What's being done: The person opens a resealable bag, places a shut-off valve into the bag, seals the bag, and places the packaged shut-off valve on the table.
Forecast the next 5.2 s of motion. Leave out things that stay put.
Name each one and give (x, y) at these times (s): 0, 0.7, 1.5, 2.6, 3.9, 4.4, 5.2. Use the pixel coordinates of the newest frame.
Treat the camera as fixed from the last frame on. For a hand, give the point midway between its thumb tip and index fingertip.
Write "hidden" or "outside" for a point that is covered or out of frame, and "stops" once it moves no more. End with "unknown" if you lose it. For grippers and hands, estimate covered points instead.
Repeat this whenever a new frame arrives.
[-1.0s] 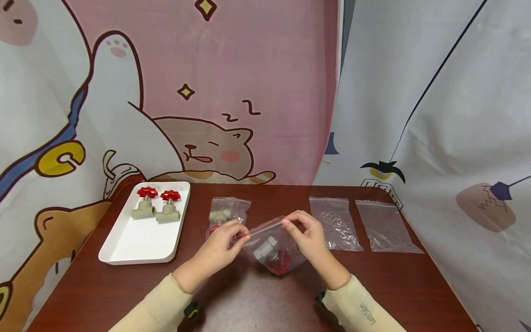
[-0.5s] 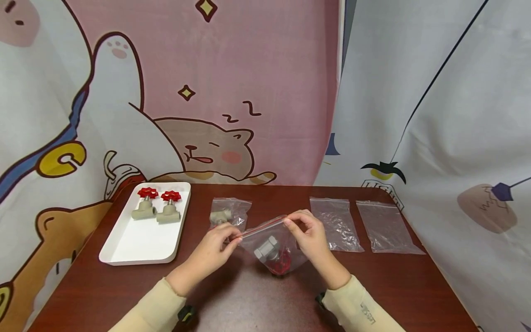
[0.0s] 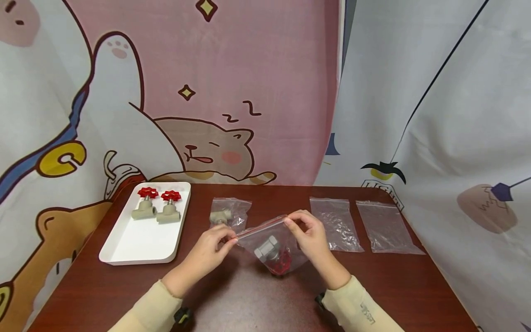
clear zip bag containing a gray valve: (274, 249) (273, 248) (275, 245) (275, 225) (278, 223) stops
left hand: (243, 242) (208, 228) (106, 240) stops
right hand: (291, 221) (287, 222) (287, 214) (282, 194) (290, 227) (285, 222) (303, 214)

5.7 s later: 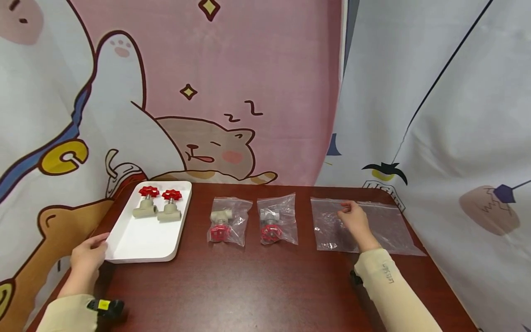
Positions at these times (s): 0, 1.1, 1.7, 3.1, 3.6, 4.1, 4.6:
clear zip bag with red seal line: (335, 225) (334, 228) (335, 223) (316, 209) (299, 214) (281, 224) (268, 243)
left hand: (109, 240) (108, 240) (108, 240) (110, 237) (164, 206) (222, 213) (237, 228)
right hand: (348, 209) (358, 222) (356, 213) (343, 206) (329, 209) (311, 215) (291, 229)

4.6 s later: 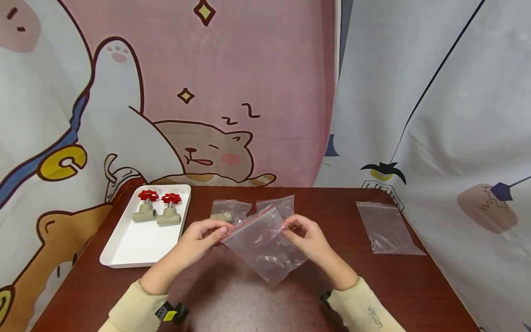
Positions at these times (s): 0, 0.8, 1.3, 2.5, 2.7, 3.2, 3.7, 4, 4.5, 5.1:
left hand: (235, 231) (243, 240) (251, 245) (246, 238) (246, 235) (240, 234) (244, 232) (248, 232) (256, 238) (257, 245)
right hand: (289, 231) (285, 225) (275, 223) (273, 231) (276, 225) (284, 232) (284, 235) (283, 234) (281, 236) (281, 238)

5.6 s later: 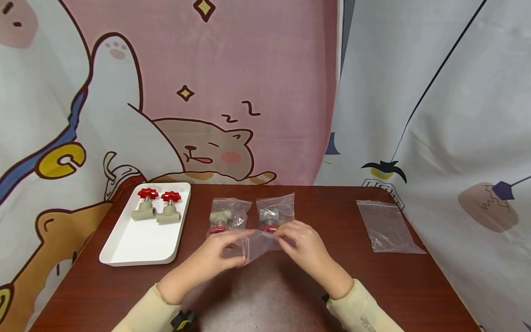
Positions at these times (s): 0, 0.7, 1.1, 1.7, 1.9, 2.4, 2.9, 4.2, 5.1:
clear zip bag with red seal line: (264, 243) (265, 236) (266, 235) (268, 237) (269, 237) (271, 236) (272, 236) (272, 235) (270, 231)
beige shut-off valve with red handwheel: (169, 209) (169, 209) (170, 209) (168, 209) (166, 209) (166, 210) (166, 211) (168, 202) (205, 206)
left hand: (257, 247) (205, 208) (177, 198) (172, 207) (171, 210) (171, 215) (171, 215) (162, 199) (203, 204)
right hand: (281, 238) (296, 235) (299, 236) (300, 236) (301, 237) (302, 237) (302, 236) (302, 235) (299, 230)

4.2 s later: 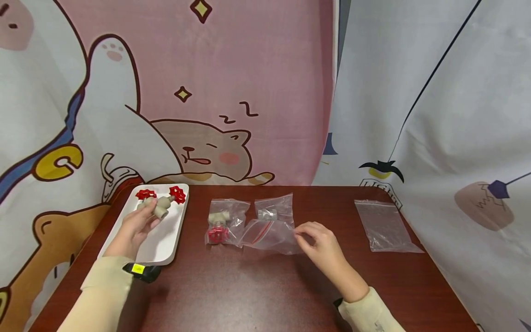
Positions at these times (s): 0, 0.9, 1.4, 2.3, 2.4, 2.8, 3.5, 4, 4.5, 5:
beige shut-off valve with red handwheel: (166, 203) (203, 207) (219, 215) (235, 223) (236, 224) (242, 231) (244, 234) (248, 240) (252, 244) (254, 244)
left hand: (160, 200) (201, 205) (216, 215) (234, 227) (235, 228) (242, 234) (247, 237) (259, 242) (262, 246) (263, 247)
right hand: (301, 235) (297, 230) (294, 230) (287, 231) (286, 230) (282, 232) (270, 225) (265, 230) stops

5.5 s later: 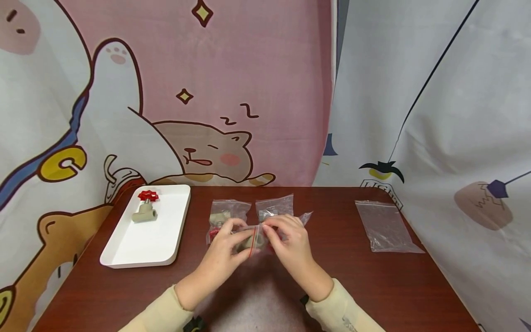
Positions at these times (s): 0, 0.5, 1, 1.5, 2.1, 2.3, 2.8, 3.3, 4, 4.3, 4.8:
clear zip bag with red seal line: (269, 237) (264, 240) (261, 243) (262, 243) (263, 244) stops
beige shut-off valve with red handwheel: (256, 243) (257, 244) (261, 250) (266, 252) stops
left hand: (263, 242) (260, 239) (251, 236) (248, 229) (251, 227) (256, 226) (260, 232) (261, 233) (263, 237) stops
right hand: (268, 226) (272, 224) (276, 223) (280, 222) (278, 226) (277, 227) (274, 229) (270, 228) (269, 232) stops

